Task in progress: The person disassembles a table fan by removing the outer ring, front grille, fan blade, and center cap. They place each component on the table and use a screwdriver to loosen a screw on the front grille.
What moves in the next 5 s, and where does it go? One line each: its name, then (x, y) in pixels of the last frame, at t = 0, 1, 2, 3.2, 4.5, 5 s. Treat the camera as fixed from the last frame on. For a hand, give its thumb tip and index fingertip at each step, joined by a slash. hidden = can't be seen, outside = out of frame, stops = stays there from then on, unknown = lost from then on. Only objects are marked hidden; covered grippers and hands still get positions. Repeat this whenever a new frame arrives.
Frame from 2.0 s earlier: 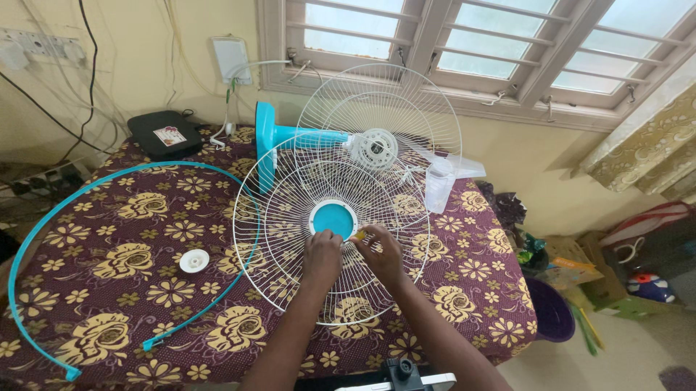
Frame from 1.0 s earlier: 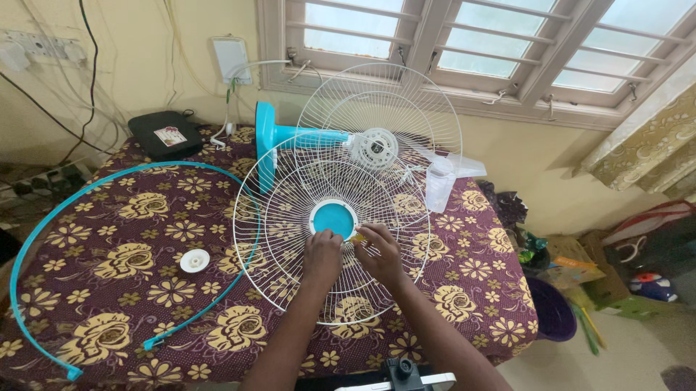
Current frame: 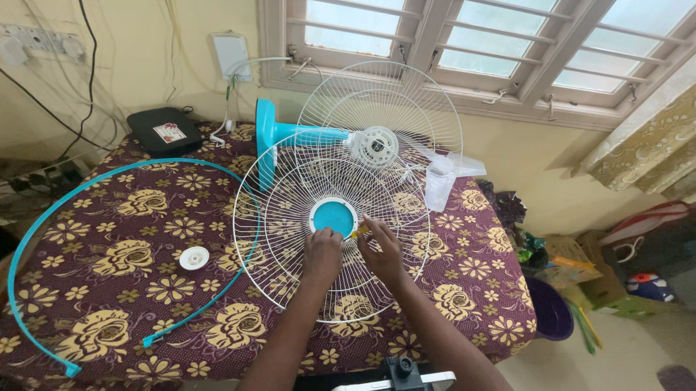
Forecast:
right hand: (358, 235)/(363, 216) (357, 236)/(363, 223) stops

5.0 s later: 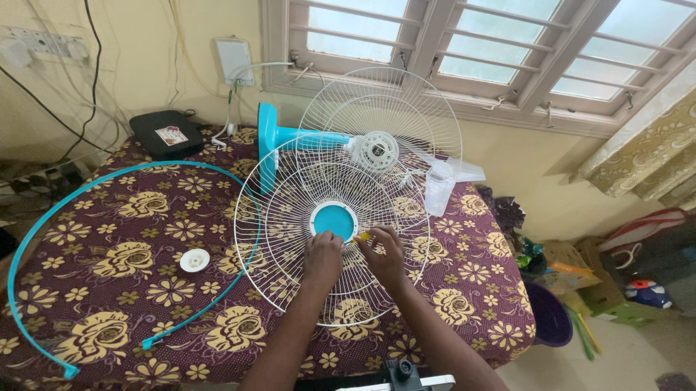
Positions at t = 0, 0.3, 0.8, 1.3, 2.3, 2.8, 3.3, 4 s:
right hand: (354, 241)/(365, 231) (359, 239)/(367, 228) (355, 242)/(365, 229) (358, 239)/(367, 227) (362, 241)/(363, 227) (353, 241)/(359, 228) (356, 242)/(361, 230) (375, 224)/(377, 212)

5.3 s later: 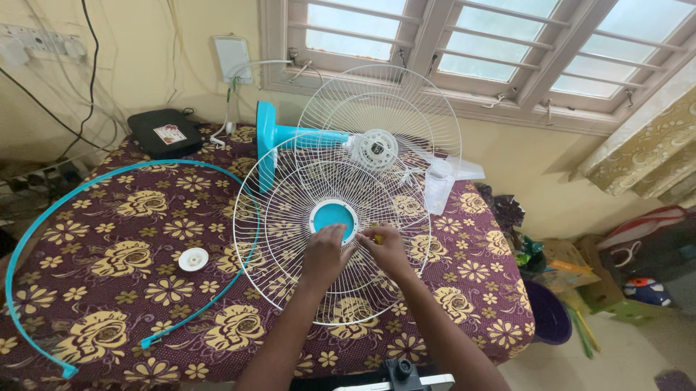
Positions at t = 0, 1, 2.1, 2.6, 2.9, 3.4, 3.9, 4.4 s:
small yellow-handled screwdriver: (376, 238) (433, 230) (455, 246) (457, 247) (458, 247) (443, 225) (420, 192) (337, 216)
left hand: (359, 250)/(345, 225) (385, 267)/(367, 228) (454, 296)/(438, 242) (453, 297)/(440, 246) (449, 298)/(433, 243) (376, 236)/(357, 202) (331, 245)/(307, 218) (326, 248)/(300, 226)
right hand: (356, 236)/(359, 237) (416, 235)/(422, 233) (443, 251)/(447, 253) (440, 254)/(447, 254) (440, 256)/(449, 254) (482, 229)/(477, 226) (411, 193)/(421, 175) (334, 215)/(348, 204)

